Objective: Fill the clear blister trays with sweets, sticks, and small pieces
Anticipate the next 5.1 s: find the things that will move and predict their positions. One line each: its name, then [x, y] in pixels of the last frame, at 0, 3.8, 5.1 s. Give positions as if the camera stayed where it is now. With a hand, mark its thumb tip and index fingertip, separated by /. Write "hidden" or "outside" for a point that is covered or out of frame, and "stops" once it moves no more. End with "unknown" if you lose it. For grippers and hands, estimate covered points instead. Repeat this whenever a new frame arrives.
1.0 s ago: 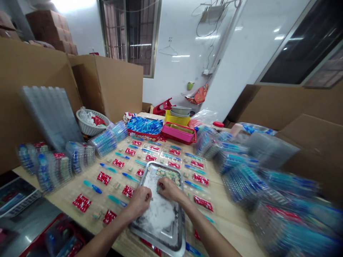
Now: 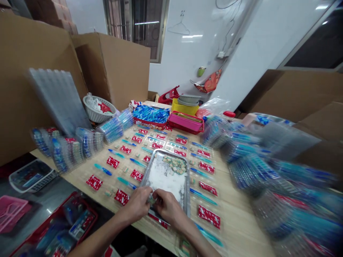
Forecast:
right hand: [160, 206]/[154, 203] [155, 162]/[156, 162] [177, 171]/[174, 172]

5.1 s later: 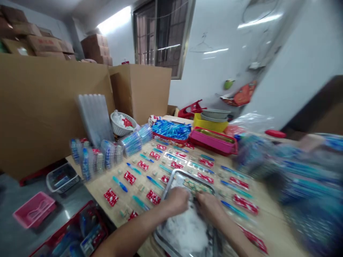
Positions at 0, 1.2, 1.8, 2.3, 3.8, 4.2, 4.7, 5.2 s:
stack of small greenish pieces: hidden [175, 227] [170, 232] [169, 234] [166, 230] [166, 231] [167, 232] [161, 218]
left hand: [183, 202]/[186, 203] [166, 222]/[169, 225] [160, 231]/[166, 236] [160, 231]/[164, 236] [159, 230]/[163, 234] [159, 231]/[164, 233] [160, 233]/[169, 225] [157, 229]/[159, 218]
right hand: [200, 200]/[195, 201] [180, 234]/[181, 230] [178, 233]/[176, 238] [177, 245]/[170, 233] [175, 239]/[170, 234] [174, 240]/[169, 236] [173, 240]/[165, 234] [166, 218]/[169, 220]

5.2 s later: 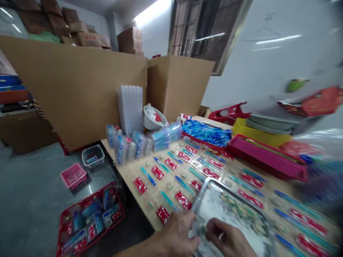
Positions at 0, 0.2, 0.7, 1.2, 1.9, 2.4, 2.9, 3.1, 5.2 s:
metal tray with white powder: [232, 225] [232, 225] [232, 225] [232, 225] [232, 225] [228, 238] [264, 256] outside outside
stack of small greenish pieces: [199, 228] [162, 205] [121, 174] [125, 173] hidden hidden hidden hidden hidden
left hand: [195, 239]/[197, 228] [164, 210]/[165, 206] [118, 173]/[121, 172] [120, 172]/[124, 171] [191, 196]/[185, 188] [208, 201]/[203, 195] [232, 211]/[220, 201] [254, 224]/[242, 215] outside
right hand: [205, 231]/[209, 235] [171, 188]/[174, 191] [134, 172]/[133, 171] [132, 172]/[132, 174] [240, 232]/[235, 228] outside outside outside unknown

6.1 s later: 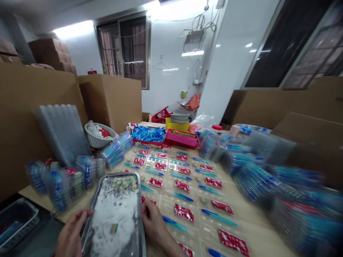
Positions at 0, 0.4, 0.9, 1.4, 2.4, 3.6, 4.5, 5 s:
metal tray with white powder: [115, 214] [126, 211] stops
left hand: [88, 210]/[89, 211] [105, 201]/[105, 203] [124, 226]/[130, 221] [123, 212]/[128, 212] [123, 195]/[124, 192] [122, 197]/[127, 191] [121, 189]/[122, 193] [125, 193]/[127, 193]
right hand: [144, 212]/[143, 214] [152, 204]/[151, 206] [138, 183]/[134, 182] [136, 181]/[133, 183] [135, 185]/[132, 185] [132, 195]/[128, 194] stops

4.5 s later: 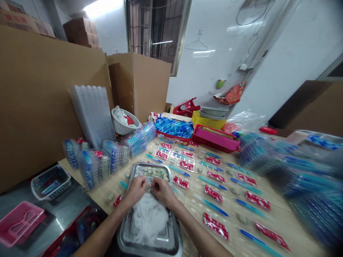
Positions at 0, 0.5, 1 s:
left hand: [144, 183]/[145, 187] [148, 187]/[150, 187] [146, 189]/[151, 188]

